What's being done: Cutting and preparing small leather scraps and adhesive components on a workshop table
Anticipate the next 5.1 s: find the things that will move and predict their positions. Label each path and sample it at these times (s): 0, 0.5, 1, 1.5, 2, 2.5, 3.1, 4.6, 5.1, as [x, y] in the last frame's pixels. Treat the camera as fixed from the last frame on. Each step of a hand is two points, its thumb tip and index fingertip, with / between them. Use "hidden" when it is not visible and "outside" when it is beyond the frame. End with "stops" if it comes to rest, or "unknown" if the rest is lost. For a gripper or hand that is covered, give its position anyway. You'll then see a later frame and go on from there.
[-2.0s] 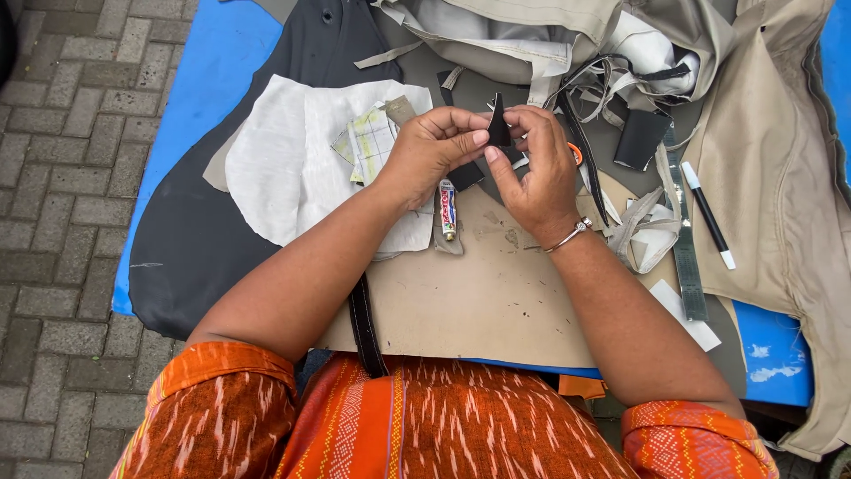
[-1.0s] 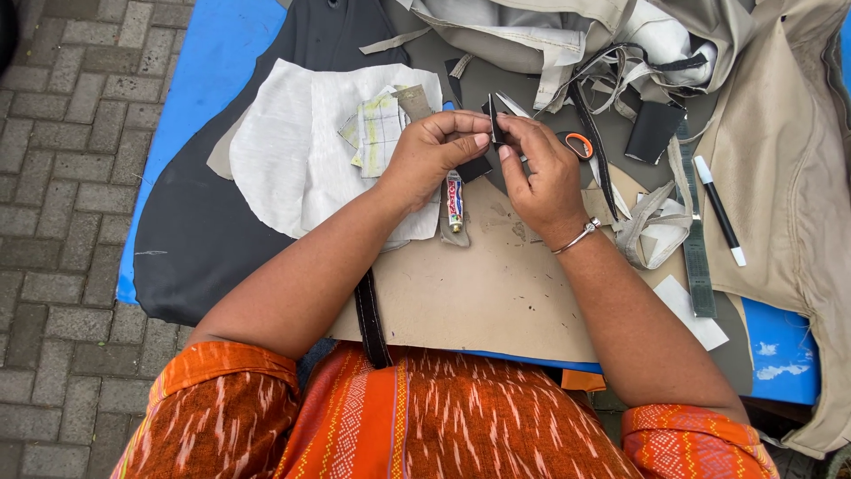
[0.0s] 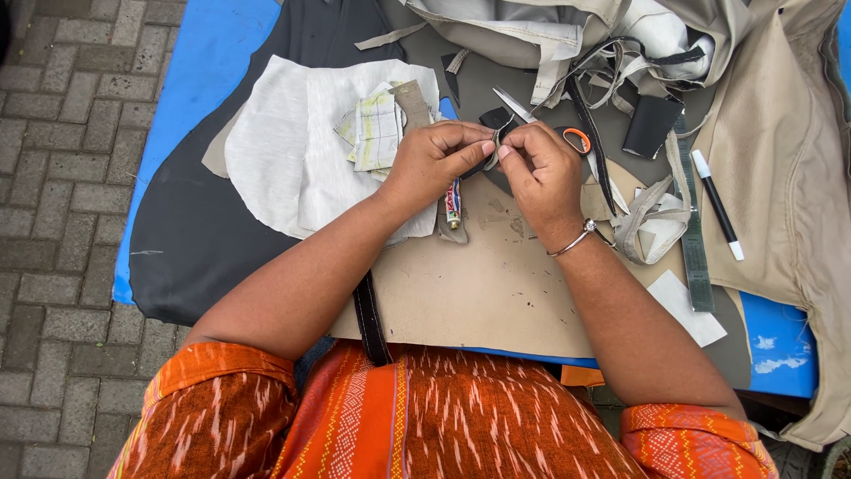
black leather patch with pale backing: [500, 138] [498, 126] [507, 154] [426, 124] [405, 109] [405, 109] [405, 109] [405, 109] hidden
black leather patch with pale backing: [652, 126] [652, 126] [652, 126] [637, 109] [623, 91] [487, 117] [497, 121] [484, 127] [413, 111]
tangle of beige fabric strips: [650, 218] [650, 218] [650, 218] [635, 203] [619, 187] [604, 172] [707, 125] [682, 136] [682, 136]
left hand: [492, 145]/[494, 138] [484, 141]/[483, 138] [479, 138]/[480, 124] [411, 123]/[426, 106] [473, 148]/[484, 126] [469, 126]/[476, 119] [476, 136]/[470, 115] [472, 123]/[469, 103] [391, 128]/[400, 103]
right hand: [508, 142]/[504, 149] [517, 133]/[516, 129] [533, 127]/[530, 119] [604, 119]/[638, 95] [624, 115]/[632, 71] [539, 130]/[543, 94] [564, 120]/[577, 87] [483, 154]/[482, 149] [473, 180]/[475, 135]

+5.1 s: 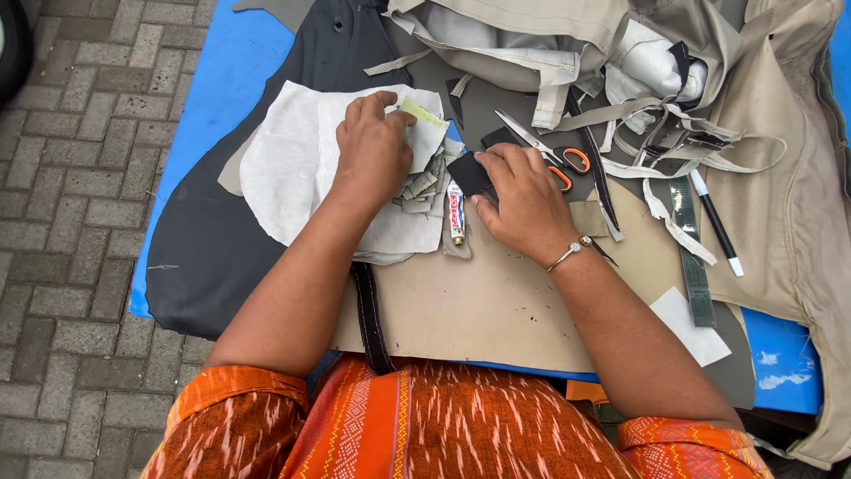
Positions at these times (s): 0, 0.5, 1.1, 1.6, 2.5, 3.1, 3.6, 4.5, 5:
black leather patch with pale backing: [469, 174] [498, 146] [498, 144] [509, 154] [409, 134] [409, 134] [409, 134] hidden hidden
black leather patch with pale backing: [500, 138] hidden hidden hidden [496, 172] [508, 159] [502, 166] [425, 126] [407, 154]
left hand: [399, 147]/[408, 125] [479, 166]/[471, 145] [483, 157]/[487, 151] [475, 164]/[467, 166] [500, 191]/[502, 157] [500, 176]/[503, 169] [493, 173]/[491, 160] [449, 118]/[443, 105] [479, 164]/[481, 156]
right hand: [478, 197]/[480, 155] [516, 149]/[508, 144] [518, 158]/[518, 158] [525, 148]/[534, 126] [519, 158]/[521, 139] [510, 165]/[521, 131] [511, 168]/[519, 135] [579, 217]/[546, 211] [566, 228]/[573, 214]

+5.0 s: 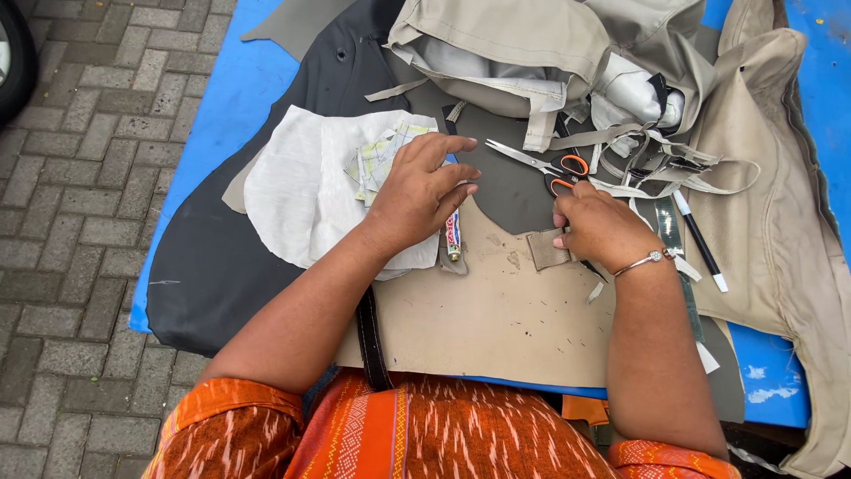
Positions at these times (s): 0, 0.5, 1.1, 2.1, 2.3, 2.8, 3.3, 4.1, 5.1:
tan leather patch: [548, 247] [507, 172] [491, 177] [495, 184] [496, 184] [495, 187] [495, 184] stops
left hand: [473, 183]/[475, 176] [471, 170]/[491, 159] [469, 183]/[483, 152] [480, 193]/[496, 156] [487, 201]/[497, 155] [483, 200]/[496, 164] [482, 194]/[496, 160] [489, 205]/[499, 160] [480, 194]/[484, 192]
right hand: [557, 245]/[564, 231] [523, 181]/[525, 176] [478, 205]/[490, 184] [490, 200]/[496, 194] [492, 200]/[494, 200] [495, 201]/[497, 205] [488, 200]/[497, 198] [498, 198]/[500, 202] [538, 174]/[535, 180]

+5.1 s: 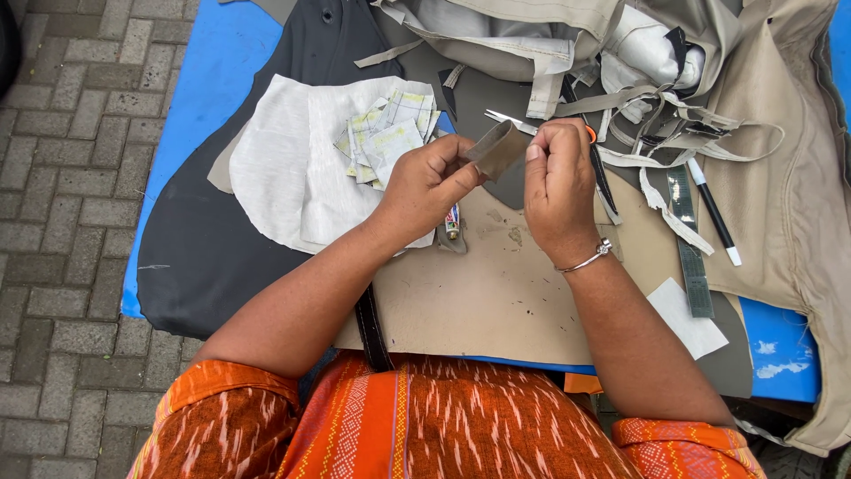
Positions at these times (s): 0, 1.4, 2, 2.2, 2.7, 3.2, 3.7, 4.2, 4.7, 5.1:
tan leather patch: [499, 150] [497, 185] [414, 137] [413, 133] [396, 122] stops
tan leather patch: [605, 243] [605, 243] [605, 243] [602, 252] [582, 271] [465, 133] [459, 114] [463, 118] [464, 118] [474, 124]
left hand: [478, 166]/[482, 164] [482, 186]/[497, 187] [394, 145]/[407, 127] [415, 141]/[414, 117] [469, 171]/[474, 157] [473, 151]/[470, 115] [456, 136]/[458, 110] [464, 142]/[463, 117] [465, 142]/[465, 127] [454, 141]/[458, 135]
right hand: [541, 143]/[537, 149] [529, 151]/[517, 145] [591, 224]/[607, 212] [595, 234]/[602, 227] [599, 259]/[588, 256] [506, 105]/[495, 98] [469, 149]/[479, 125] [479, 139]/[484, 130] [478, 137]/[484, 132] [531, 106]/[521, 119]

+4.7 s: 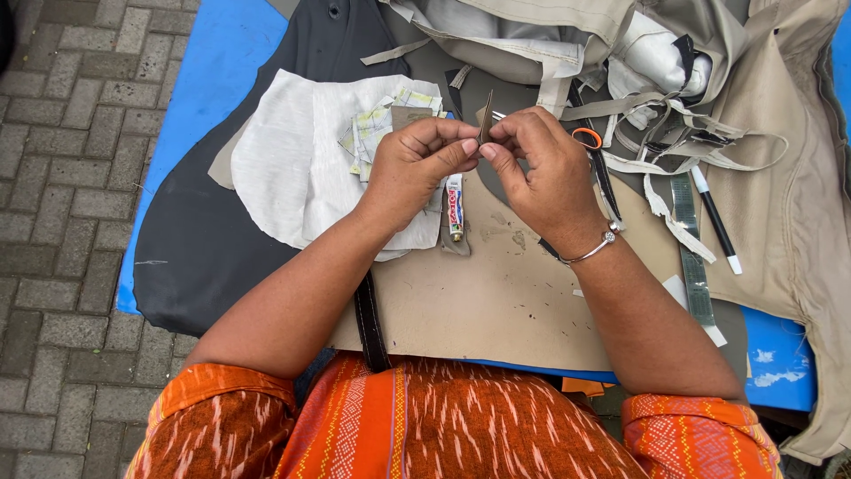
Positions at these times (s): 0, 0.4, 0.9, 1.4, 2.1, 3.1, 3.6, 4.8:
tan leather patch: [407, 120] [407, 120] [407, 120] [407, 120] [407, 120] [405, 162] [457, 209] [471, 185]
tan leather patch: [485, 120] [494, 126] [480, 127] [498, 104] [408, 122] [412, 121] [488, 160] [514, 159]
orange-handled scissors: [558, 137] [558, 137] [558, 137] [553, 136] [548, 136] [642, 183] stops
small glue tube: [453, 206] [453, 206] [453, 206] [453, 206] [453, 206] [472, 191] hidden [608, 159]
left hand: [475, 143]/[475, 129] [463, 142]/[467, 135] [475, 154]/[476, 148] [433, 128]/[436, 117] [397, 130]/[402, 106] [406, 123]/[407, 103] [477, 170]/[485, 141] [502, 211]/[508, 169]
right hand: [489, 139]/[495, 134] [543, 109]/[532, 121] [497, 138]/[498, 143] [554, 103]/[558, 103] [537, 160]/[543, 109] [492, 217]/[482, 206] [577, 173]/[577, 144] [523, 164]/[527, 140]

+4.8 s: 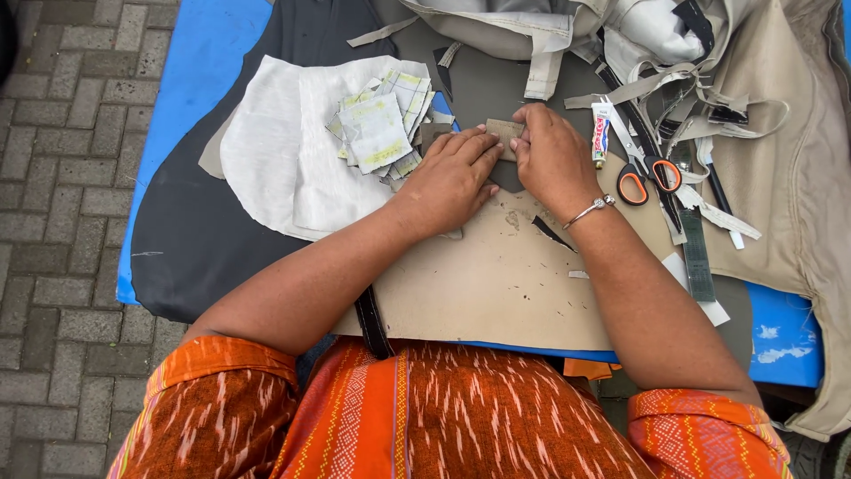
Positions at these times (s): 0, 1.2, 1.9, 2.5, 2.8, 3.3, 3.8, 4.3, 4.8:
tan leather patch: [436, 134] [436, 134] [436, 134] [436, 134] [436, 134] [436, 134] [432, 171] [475, 133] [480, 130]
tan leather patch: [504, 138] [501, 135] [496, 143] [485, 146] [483, 146] [504, 133] [568, 127] stops
left hand: [495, 192]/[499, 149] [492, 183]/[500, 140] [488, 193]/[496, 144] [480, 192]/[484, 148] [474, 183]/[479, 148] [440, 155]/[444, 121] [438, 157]/[446, 124] [478, 165]/[478, 155] [490, 203]/[491, 152]
right hand: [515, 143]/[518, 119] [512, 178]/[506, 146] [517, 177]/[501, 138] [510, 183]/[492, 146] [514, 184]/[491, 149] [525, 153]/[518, 150] [466, 180]/[464, 173] [503, 151]/[503, 150] [505, 131]/[505, 113]

